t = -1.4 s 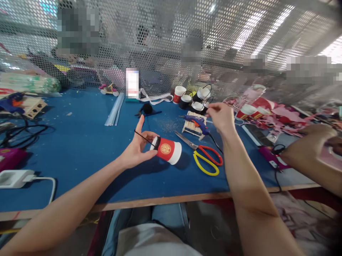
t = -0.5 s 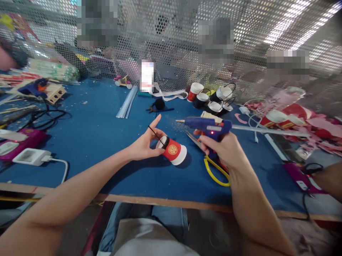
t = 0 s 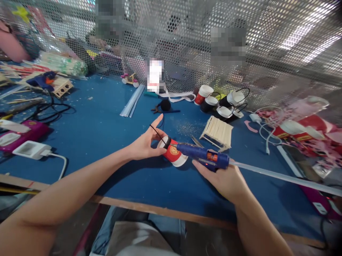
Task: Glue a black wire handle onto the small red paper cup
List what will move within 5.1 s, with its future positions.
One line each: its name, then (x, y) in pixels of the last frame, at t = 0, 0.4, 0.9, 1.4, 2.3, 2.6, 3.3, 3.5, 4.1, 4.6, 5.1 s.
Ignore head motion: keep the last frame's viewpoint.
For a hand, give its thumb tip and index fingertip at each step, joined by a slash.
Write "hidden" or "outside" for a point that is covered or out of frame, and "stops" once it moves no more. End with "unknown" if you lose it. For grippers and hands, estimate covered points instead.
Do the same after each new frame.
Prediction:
blue hot glue gun: (206, 156) (205, 157) (206, 156) (207, 157) (208, 158) (206, 161) (206, 163) (209, 157) (211, 159) (211, 153) (208, 159)
left hand: (167, 151)/(162, 114) (167, 151)/(162, 114) (167, 153)/(165, 115) (165, 154)/(166, 115) (165, 155)/(168, 117) (165, 154)/(167, 116) (164, 155)/(168, 117) (164, 156)/(170, 118) (164, 156)/(171, 120) (165, 156)/(172, 120) (165, 155)/(168, 118)
right hand: (196, 159)/(195, 160) (195, 160)/(194, 163) (196, 161)/(197, 166) (197, 161)/(199, 165) (198, 161)/(198, 164) (196, 165)/(199, 166) (198, 166)/(199, 167) (200, 160)/(202, 163) (203, 161)/(198, 162) (202, 159)/(199, 160) (199, 162)/(200, 164)

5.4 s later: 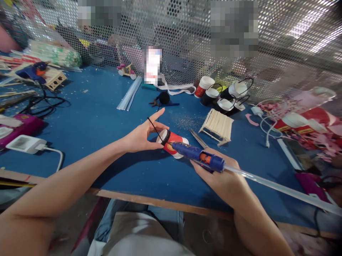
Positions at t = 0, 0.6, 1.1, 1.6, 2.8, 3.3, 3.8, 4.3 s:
small red paper cup: (173, 144) (173, 145) (175, 146) (173, 144) (175, 148) (177, 152) (175, 152) (169, 150)
blue hot glue gun: (201, 156) (206, 150) (205, 143) (231, 117) (224, 125) stops
black wire cord: (154, 128) (155, 129) (155, 130) (154, 129) (176, 123) (176, 128) (175, 130) (172, 130)
left hand: (162, 148)/(163, 109) (163, 149)/(166, 110) (163, 150)/(168, 111) (161, 147)/(164, 109) (163, 152)/(168, 114) (165, 156)/(174, 118) (164, 156)/(175, 121) (173, 160)/(171, 122)
right hand: (194, 160)/(198, 163) (197, 154)/(197, 155) (196, 148)/(195, 148) (223, 122)/(225, 129) (176, 132)/(179, 137) (175, 130)/(181, 137) (175, 132)/(180, 139) (171, 136)/(174, 140)

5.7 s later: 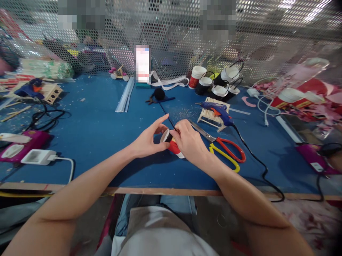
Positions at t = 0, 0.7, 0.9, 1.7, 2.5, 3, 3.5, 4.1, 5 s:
small red paper cup: (173, 144) (173, 144) (172, 144) (173, 146) (175, 144) (177, 147) (181, 155) (184, 152) (174, 141)
blue hot glue gun: (219, 111) (219, 111) (219, 111) (219, 111) (219, 111) (219, 111) (219, 111) (219, 111) (214, 119)
black wire cord: (171, 124) (170, 124) (169, 126) (170, 125) (170, 123) (170, 122) (156, 125) (162, 128) (156, 122)
left hand: (169, 145)/(170, 115) (170, 146)/(172, 117) (173, 147)/(172, 118) (169, 144)/(171, 119) (168, 145)/(170, 124) (170, 147)/(172, 128) (174, 153)/(176, 140) (172, 150)/(165, 109) (166, 139)/(155, 104)
right hand: (173, 130)/(175, 135) (172, 131)/(175, 135) (170, 131)/(174, 136) (171, 131)/(174, 136) (172, 130)/(174, 134) (175, 129)/(175, 131) (158, 132)/(159, 134) (226, 102)/(224, 103) (199, 130)/(199, 129)

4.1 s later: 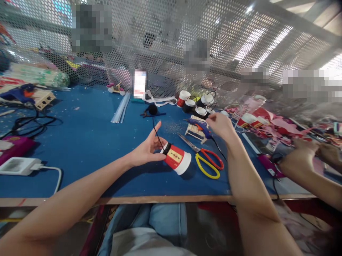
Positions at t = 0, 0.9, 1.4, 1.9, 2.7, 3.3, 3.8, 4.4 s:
small red paper cup: (177, 158) (168, 149) (165, 146) (165, 146) (166, 147) stops
blue hot glue gun: (200, 126) (198, 132) (191, 144) (189, 148) (188, 150) (188, 151) (192, 144) (194, 145)
black wire cord: (158, 137) (152, 132) (150, 131) (151, 132) (151, 133) (152, 133) stops
left hand: (167, 156)/(161, 122) (161, 148)/(152, 117) (160, 145)/(150, 116) (160, 146)/(151, 117) (159, 148)/(153, 116) (158, 149)/(155, 116) (158, 151)/(157, 118) (158, 152)/(159, 119)
right hand: (206, 120)/(205, 121) (188, 140)/(188, 140) (184, 149)/(183, 150) (182, 152)/(185, 153) (183, 153)/(186, 154) (184, 154)/(187, 155) (187, 148)/(186, 151) (188, 148)/(187, 151)

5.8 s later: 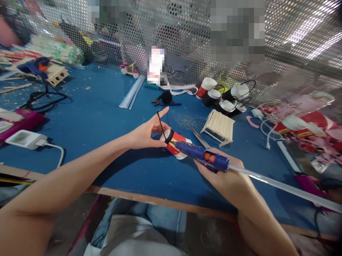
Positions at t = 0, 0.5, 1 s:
blue hot glue gun: (205, 156) (210, 151) (207, 143)
right hand: (198, 160)/(201, 162) (202, 155)/(201, 157) (199, 148)/(197, 149)

